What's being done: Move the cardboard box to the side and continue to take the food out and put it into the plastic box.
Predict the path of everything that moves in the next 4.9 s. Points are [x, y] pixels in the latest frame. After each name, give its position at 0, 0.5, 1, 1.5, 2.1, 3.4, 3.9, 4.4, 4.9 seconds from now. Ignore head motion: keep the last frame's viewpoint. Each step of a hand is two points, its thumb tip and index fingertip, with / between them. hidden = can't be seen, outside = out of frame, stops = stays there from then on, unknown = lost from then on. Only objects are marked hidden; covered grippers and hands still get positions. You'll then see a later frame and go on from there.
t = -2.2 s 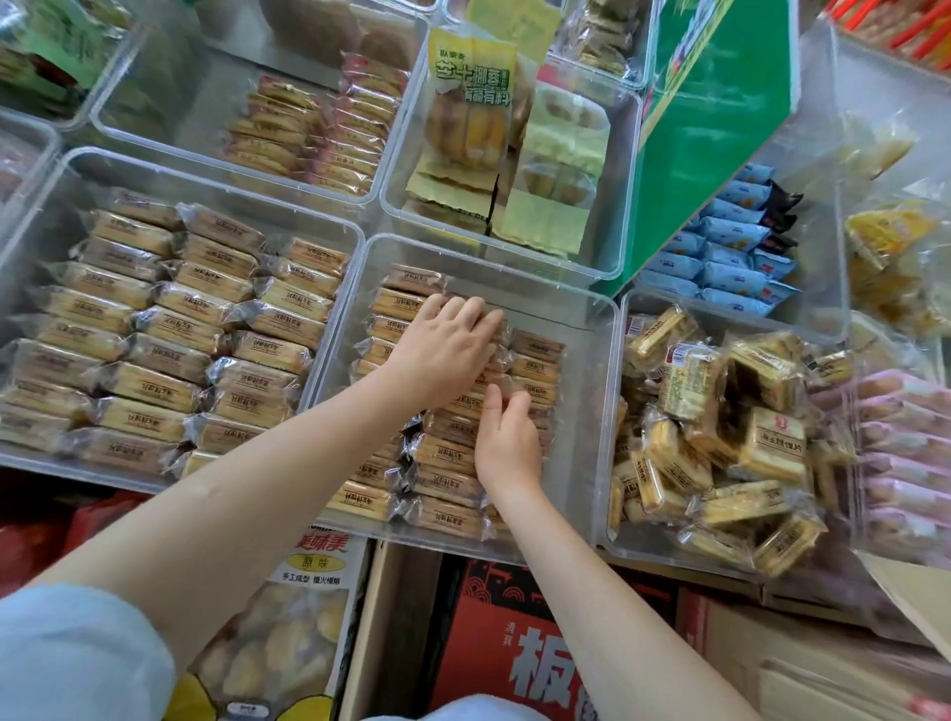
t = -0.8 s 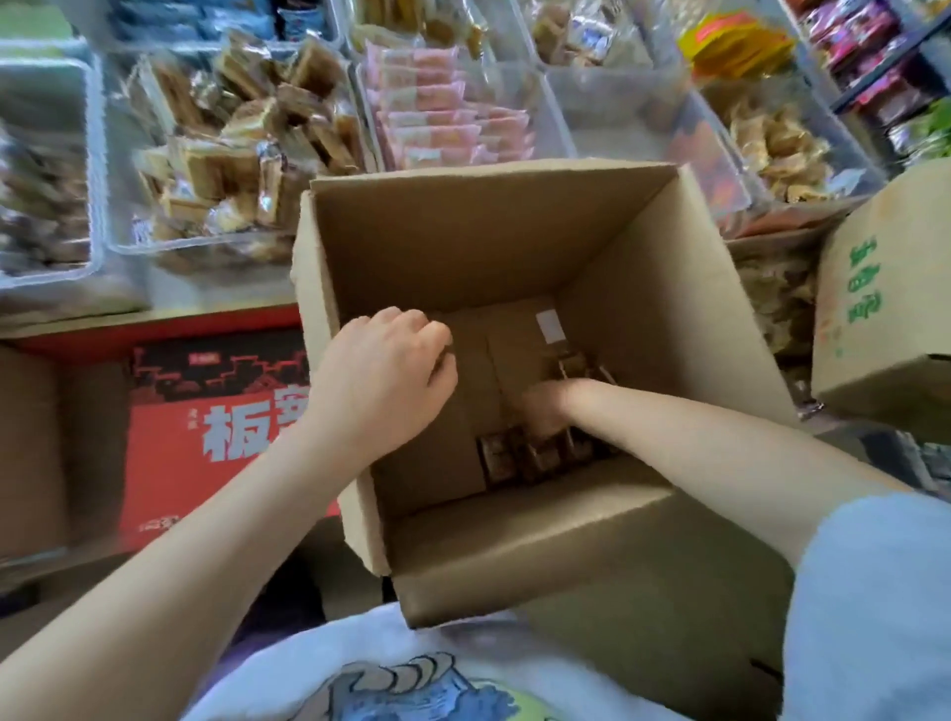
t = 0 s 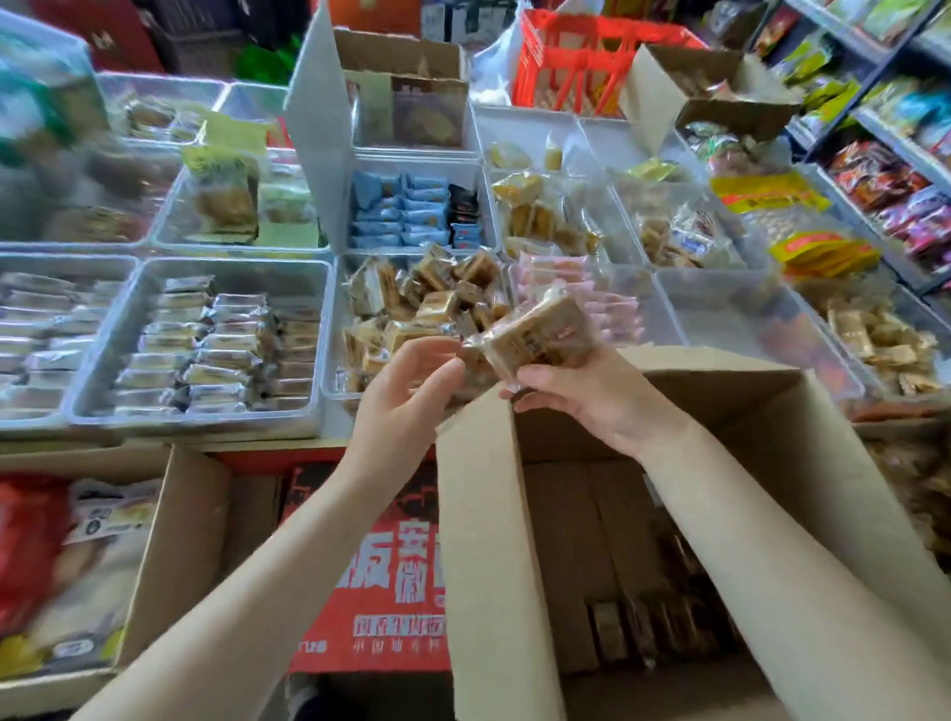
large open cardboard box: [676, 550] [676, 550] [676, 550] [676, 550] [676, 550] [687, 540] [682, 546] [661, 525] [661, 525]
clear-wrapped brown snack cake: [535, 339] [271, 274] [245, 275] [237, 286] stops
clear-wrapped brown snack cake: hidden hidden hidden hidden hidden [631, 596] [610, 537] [534, 416] [285, 337]
left hand: [461, 362]/[468, 348] [211, 333]/[208, 325] [237, 314]/[228, 285] [229, 323]/[226, 293] [303, 404]/[321, 408] [599, 505]/[595, 515] [595, 504]/[594, 507] [535, 414]/[505, 380] [238, 376]/[235, 357]
right hand: [518, 376]/[501, 347] [267, 294]/[291, 277] [251, 281]/[258, 270] [241, 277]/[254, 282] [355, 346]/[338, 359] [636, 579]/[634, 577] [633, 515]/[628, 517] [586, 426]/[562, 422] [292, 347]/[295, 327]

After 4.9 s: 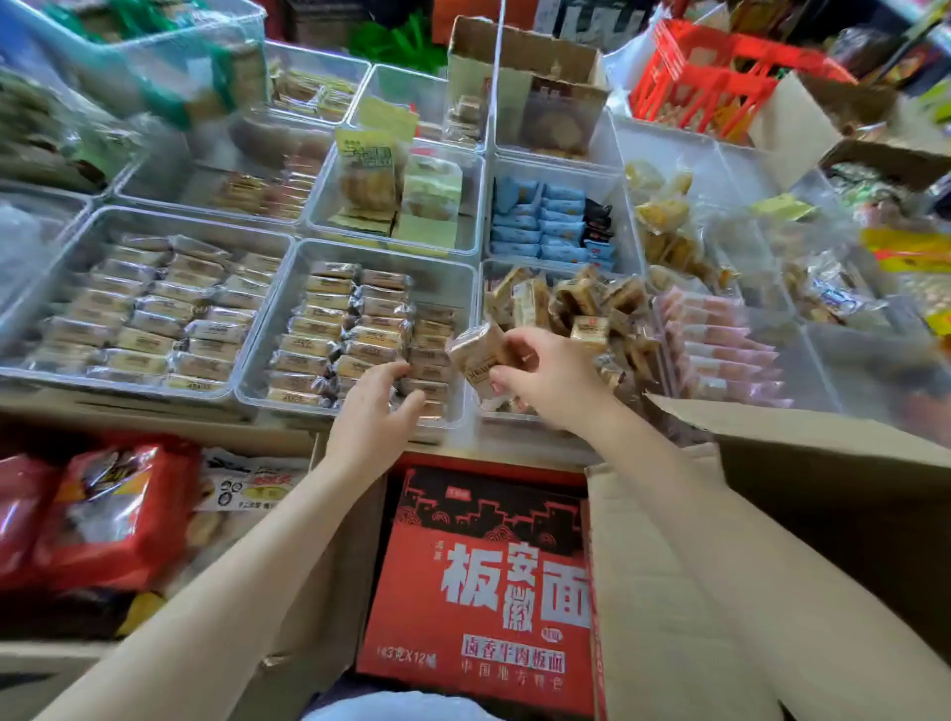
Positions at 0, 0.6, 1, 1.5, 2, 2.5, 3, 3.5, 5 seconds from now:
large open cardboard box: [810, 572] [810, 572] [810, 572] [834, 645] [850, 627] [861, 630] [832, 619] stops
clear-wrapped brown snack cake: [481, 358] [402, 408] [417, 410] stops
clear-wrapped brown snack cake: hidden hidden hidden hidden [713, 644] [740, 598] [699, 455] [425, 387] [419, 394]
left hand: [422, 388]/[411, 365] [375, 430]/[367, 397] [394, 429]/[382, 386] [794, 597]/[705, 495] [771, 593]/[705, 495] [750, 576]/[707, 491] [751, 515]/[703, 484] [409, 404]/[410, 375] [909, 614]/[897, 608]
right hand: [492, 371]/[493, 349] [409, 403]/[411, 403] [424, 382]/[428, 383] [763, 519]/[775, 551] [702, 644]/[696, 648] [763, 583]/[756, 590] [776, 470]/[751, 464] [439, 399]/[433, 368] [884, 542]/[860, 556]

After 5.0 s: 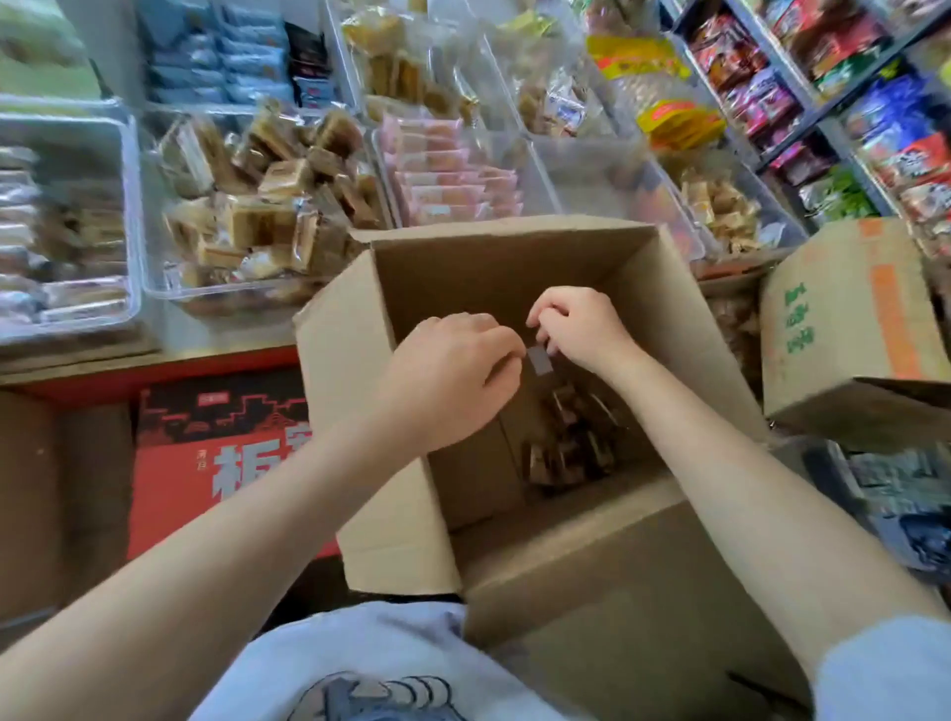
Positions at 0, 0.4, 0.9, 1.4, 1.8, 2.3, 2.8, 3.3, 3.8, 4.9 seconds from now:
large open cardboard box: [535, 409] [537, 407] [530, 412] [554, 368] [554, 368] [554, 368] [554, 368] [554, 368] [554, 368] [541, 403]
clear-wrapped brown snack cake: hidden [557, 398] [508, 334] [266, 252] outside [73, 278] [67, 283] [57, 277] [83, 269] [83, 269]
left hand: [518, 348]/[523, 350] [526, 340]/[521, 330] [542, 352]/[526, 288] [246, 212]/[225, 195] outside outside outside outside outside [500, 359]/[487, 348]
right hand: [548, 307]/[531, 325] [551, 404]/[547, 386] [513, 315]/[497, 309] [309, 186]/[300, 205] outside/[9, 196] [63, 264]/[69, 265] outside/[37, 284] outside/[21, 279] outside/[3, 205] [570, 467]/[549, 453]

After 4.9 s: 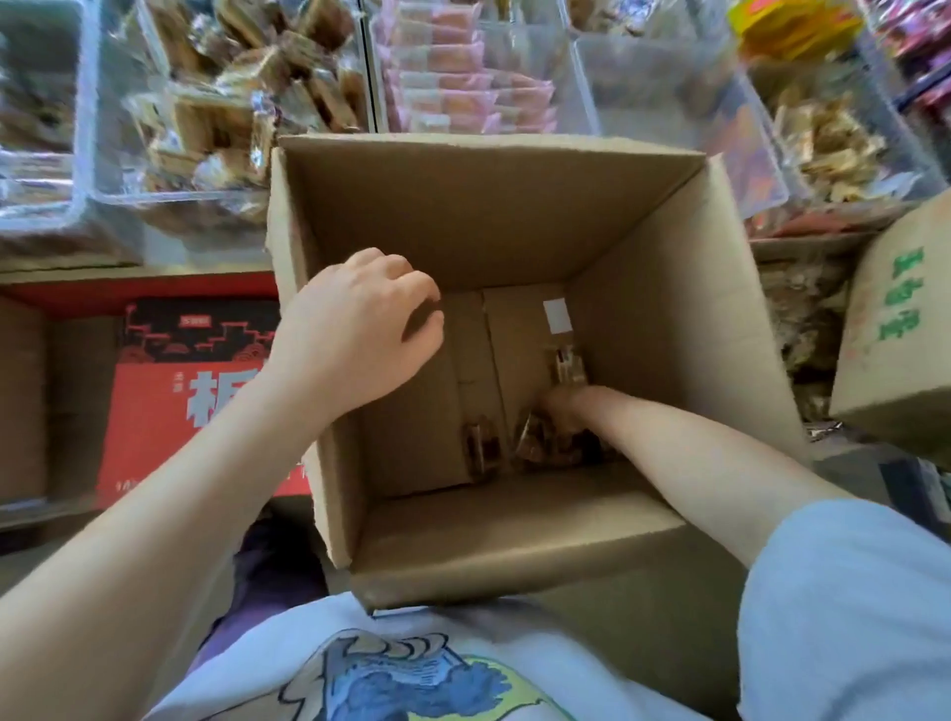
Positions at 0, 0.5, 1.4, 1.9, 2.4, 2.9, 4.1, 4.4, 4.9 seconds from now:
large open cardboard box: [520, 364] [343, 204] [343, 204] [343, 204] [343, 204] [539, 370] [537, 340] stops
clear-wrapped brown snack cake: [557, 421] [421, 194] [24, 121] [38, 172] [44, 142] stops
clear-wrapped brown snack cake: [480, 447] [480, 447] [480, 447] [480, 447] [480, 447] [480, 447] [141, 82] outside outside
left hand: [439, 301]/[434, 288] [376, 224]/[330, 150] outside outside [68, 272]/[92, 239] [377, 343]/[302, 260] [131, 264]/[135, 231] outside outside
right hand: [564, 441]/[546, 423] [440, 218]/[414, 205] outside outside/[26, 134] [28, 131]/[102, 189] [444, 373]/[456, 371] [170, 147]/[176, 112] outside [8, 63]/[12, 68]

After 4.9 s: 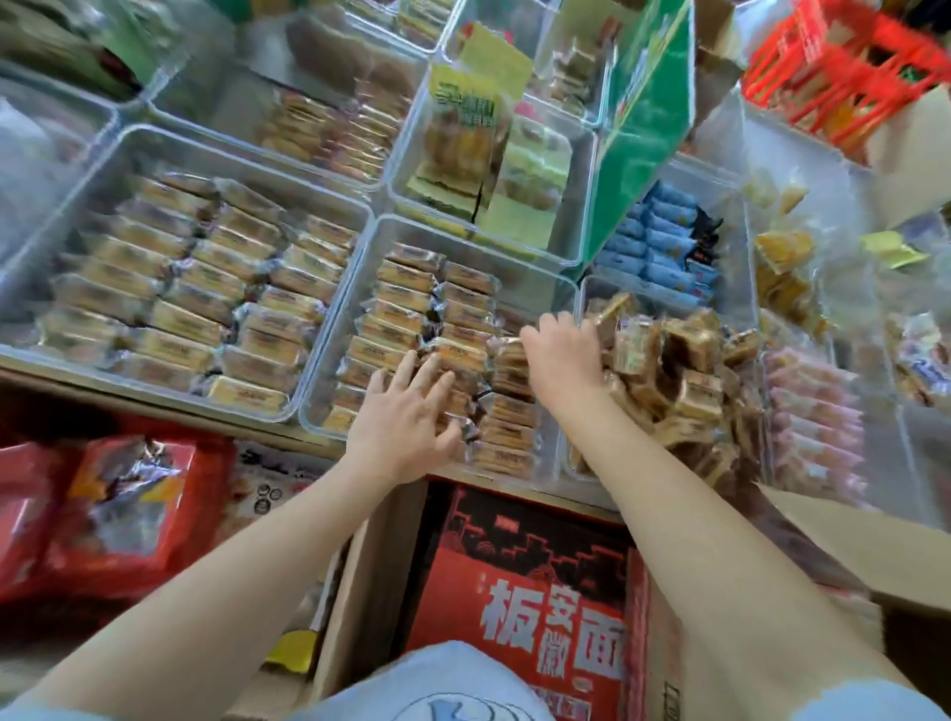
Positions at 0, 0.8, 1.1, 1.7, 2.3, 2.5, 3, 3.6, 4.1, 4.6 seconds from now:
large open cardboard box: [862, 617] [862, 617] [862, 617] outside outside stops
clear-wrapped brown snack cake: outside outside outside outside outside outside [577, 420] [512, 344] stops
left hand: [462, 413]/[450, 365] [565, 491]/[569, 435] outside outside outside outside [580, 464]/[580, 401] [461, 410]/[457, 369] [458, 430]/[458, 394] outside
right hand: [546, 348]/[532, 339] [705, 491]/[680, 491] outside/[935, 712] outside [905, 692]/[883, 658] outside [597, 456]/[597, 425] [523, 350]/[520, 348] [531, 401]/[521, 387] outside

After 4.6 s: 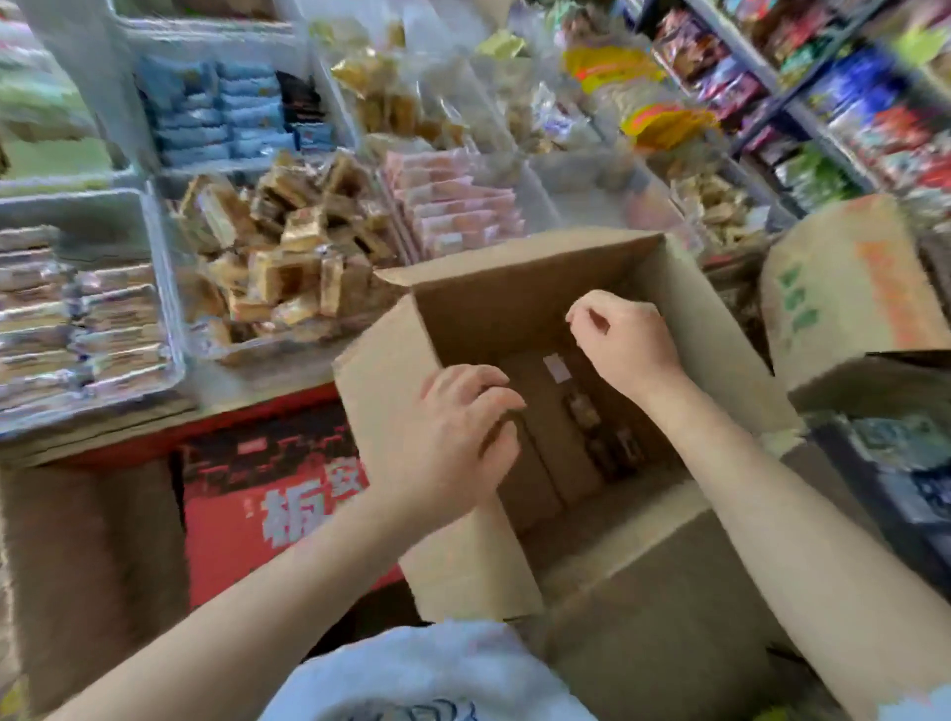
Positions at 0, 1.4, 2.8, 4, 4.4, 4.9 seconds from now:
large open cardboard box: [565, 424] [625, 408] [337, 292] [574, 416] [607, 406] [610, 413]
clear-wrapped brown snack cake: hidden [552, 360] [91, 251] [125, 254] stops
clear-wrapped brown snack cake: [581, 412] [581, 412] [581, 412] [581, 412] [580, 406] [524, 370]
left hand: [502, 421]/[514, 408] [547, 410]/[536, 341] [41, 369]/[36, 350] [524, 320]/[523, 248] [521, 329]/[520, 249] [519, 331]/[522, 252]
right hand: [584, 309]/[571, 325] [560, 339]/[535, 357] [107, 247]/[88, 240] [580, 337]/[582, 344] [576, 392]/[580, 396] [521, 352]/[525, 366]

